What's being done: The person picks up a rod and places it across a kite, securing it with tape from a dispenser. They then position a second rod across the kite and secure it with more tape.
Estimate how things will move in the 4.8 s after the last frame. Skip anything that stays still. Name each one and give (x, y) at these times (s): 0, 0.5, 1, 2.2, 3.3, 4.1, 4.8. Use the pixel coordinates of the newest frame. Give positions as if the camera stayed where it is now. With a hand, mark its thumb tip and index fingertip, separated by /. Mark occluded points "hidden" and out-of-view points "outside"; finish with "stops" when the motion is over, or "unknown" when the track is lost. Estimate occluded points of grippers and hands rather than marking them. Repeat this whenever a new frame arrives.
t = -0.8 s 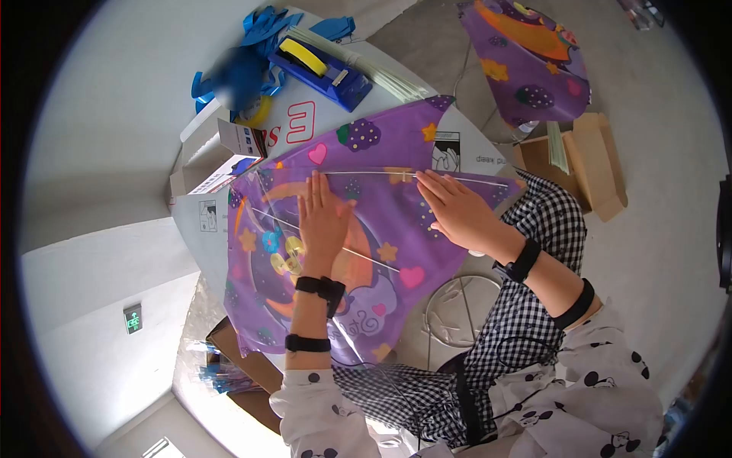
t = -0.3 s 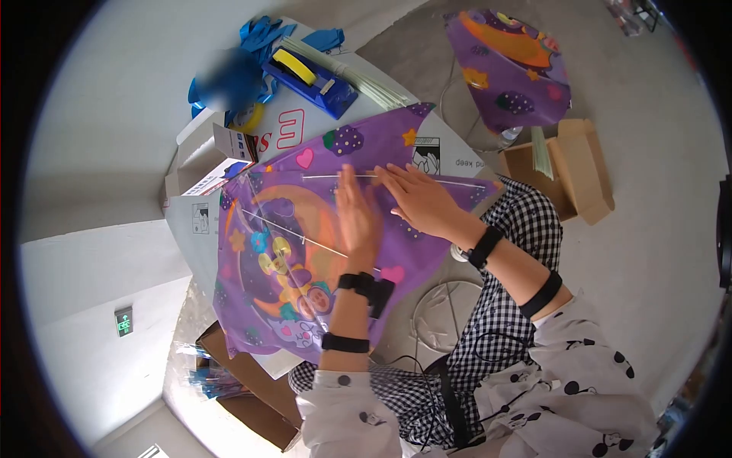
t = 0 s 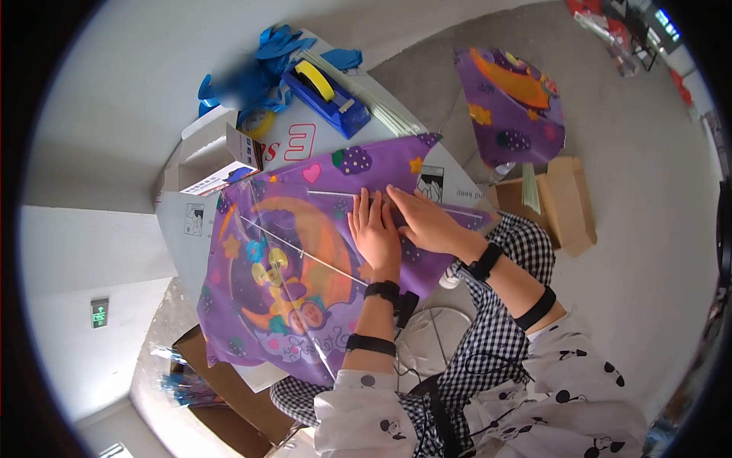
piece of clear tape: hidden (341, 94) (344, 99) (391, 123) (476, 213) stops
thin white rod: (398, 200) (385, 200) (383, 200) (389, 202) (403, 201) stops
purple cartoon kite: (315, 252) (320, 253) (320, 253) (320, 253) (333, 251) stops
left hand: (385, 205)/(378, 193) (375, 206)/(375, 196) (374, 211)/(374, 197) (377, 215)/(378, 200) (460, 239)/(462, 214) (460, 241)/(466, 211) (463, 243)/(471, 214)
right hand: (403, 221)/(394, 186) (339, 97)/(348, 98) (339, 93)/(345, 94) (396, 125)/(400, 126) (477, 213)/(486, 202) stops

